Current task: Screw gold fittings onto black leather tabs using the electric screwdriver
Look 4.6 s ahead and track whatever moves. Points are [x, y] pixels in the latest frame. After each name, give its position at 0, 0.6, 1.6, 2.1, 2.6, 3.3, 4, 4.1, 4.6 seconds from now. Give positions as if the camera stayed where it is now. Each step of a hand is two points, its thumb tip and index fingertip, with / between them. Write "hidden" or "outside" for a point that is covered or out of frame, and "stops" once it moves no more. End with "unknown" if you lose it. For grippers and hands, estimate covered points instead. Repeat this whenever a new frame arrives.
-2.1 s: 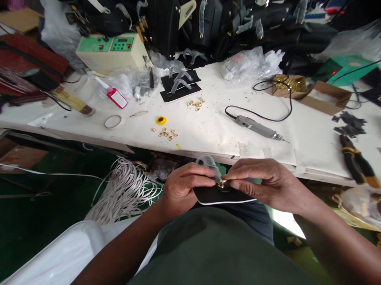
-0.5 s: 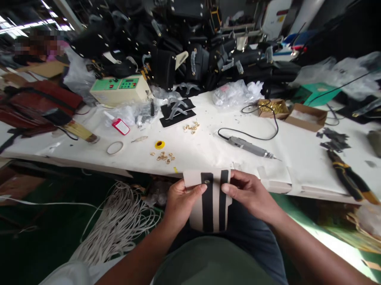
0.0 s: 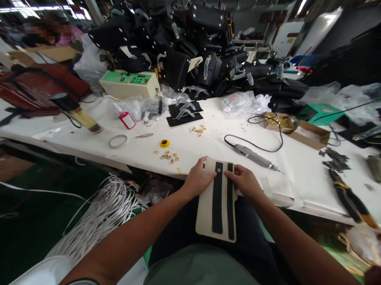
grey corded electric screwdriver: [253, 157] [253, 157] [253, 157] [253, 157] [250, 154] [251, 147] [243, 142] [242, 144] [251, 150]
left hand: [215, 173]/[210, 159] [214, 171]/[216, 158] [213, 170]/[215, 163] [219, 175]/[221, 170] stops
right hand: [225, 171]/[228, 174] [228, 171]/[230, 162] [222, 190]/[223, 180] [224, 191]/[224, 182] [248, 159]/[251, 153] [248, 143]/[245, 143] [234, 143]/[232, 147] [245, 141]/[233, 146] [265, 145]/[240, 148]

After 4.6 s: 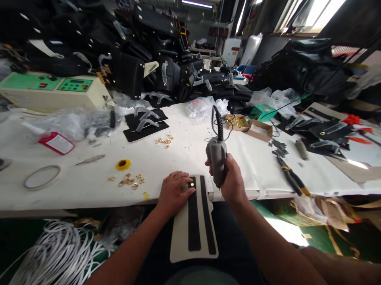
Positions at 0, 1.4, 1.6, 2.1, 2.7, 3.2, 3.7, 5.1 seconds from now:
grey corded electric screwdriver: [217, 162] [204, 162] [204, 162] [202, 164] [203, 161] [206, 163] [209, 162] [215, 166]
right hand: [228, 155]/[208, 161] [187, 167]/[195, 174] [186, 169]/[194, 174] [186, 168]/[194, 174] [184, 169]/[193, 173] [187, 171]/[193, 177] [189, 170]/[196, 175] [195, 187]/[192, 187]

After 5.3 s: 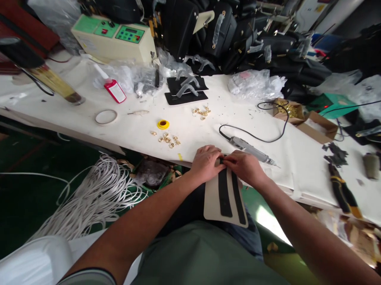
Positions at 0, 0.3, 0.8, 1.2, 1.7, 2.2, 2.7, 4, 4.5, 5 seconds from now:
right hand: [226, 161]/[224, 162] [224, 161]/[226, 165] [269, 165]/[269, 166] [283, 172]/[279, 174] [297, 173]/[292, 175] [316, 163]/[313, 163] [298, 165]/[294, 169] [282, 171]/[278, 171] [284, 170]/[281, 171] [238, 164]/[238, 168]

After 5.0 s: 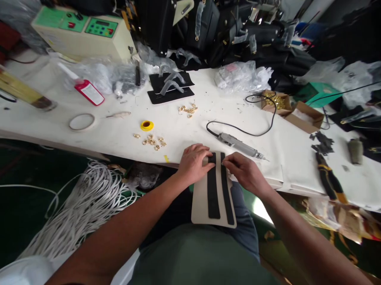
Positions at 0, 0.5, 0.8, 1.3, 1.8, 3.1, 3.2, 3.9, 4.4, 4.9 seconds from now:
grey corded electric screwdriver: [239, 145] [239, 145] [239, 145] [239, 145] [239, 145] [248, 128] [249, 128] [270, 135] [246, 138] [244, 139]
right hand: [225, 163]/[226, 167] [214, 160]/[213, 161] [213, 159]/[214, 162] [213, 159]/[217, 160] [215, 156]/[215, 160] unknown

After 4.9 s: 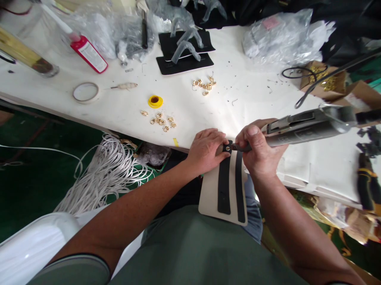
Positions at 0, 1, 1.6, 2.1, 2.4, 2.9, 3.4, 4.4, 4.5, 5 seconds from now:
black and beige leather panel with plastic-wrapped handle: [223, 184] [224, 183] [224, 183] [225, 184] [224, 182] [223, 178] [224, 184] [249, 249] [249, 248] [263, 264]
grey corded electric screwdriver: [292, 131] [280, 125] [278, 126] [276, 123] [274, 120] [269, 128] [289, 144] stops
left hand: [227, 154]/[228, 146] [227, 154]/[229, 147] [227, 154]/[229, 144] [227, 154]/[229, 145] [227, 154]/[228, 144] [225, 152]/[227, 136] [226, 157]/[240, 138] [234, 221]/[242, 230] [233, 222]/[242, 231] [254, 252]/[254, 253]
right hand: [247, 125]/[251, 140] [237, 128]/[245, 143] [231, 133]/[240, 126] [235, 128]/[240, 132] [230, 129]/[236, 134] [262, 132]/[269, 121] [239, 154]/[237, 142] [264, 253]/[247, 224] [264, 252]/[249, 228] [273, 259]/[256, 251]

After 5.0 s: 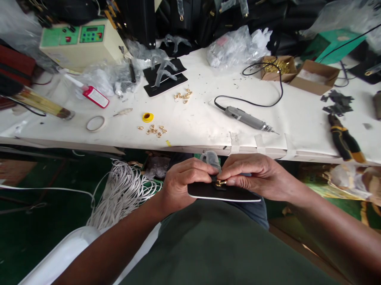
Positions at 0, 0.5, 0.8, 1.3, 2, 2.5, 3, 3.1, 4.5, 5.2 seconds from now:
black and beige leather panel with plastic-wrapped handle: [223, 192] [230, 197] [232, 202] [221, 170] [202, 157] [203, 157] [204, 155] [205, 153] [197, 149] [199, 146]
left hand: [220, 190]/[216, 186] [227, 203]/[223, 196] [225, 206]/[225, 202] [228, 195]/[201, 147] [202, 153]/[209, 151] [203, 154]/[213, 154] [202, 154]/[211, 155] [202, 155]/[211, 149] [195, 154]/[193, 138] [202, 152]/[201, 148]
right hand: [229, 187]/[217, 185] [230, 194]/[225, 191] [231, 196]/[227, 197] [221, 153]/[222, 161] [210, 144]/[215, 149] [211, 145]/[215, 151] [212, 144]/[221, 153] [211, 143]/[223, 152] [197, 138]/[206, 160] [204, 143]/[207, 161]

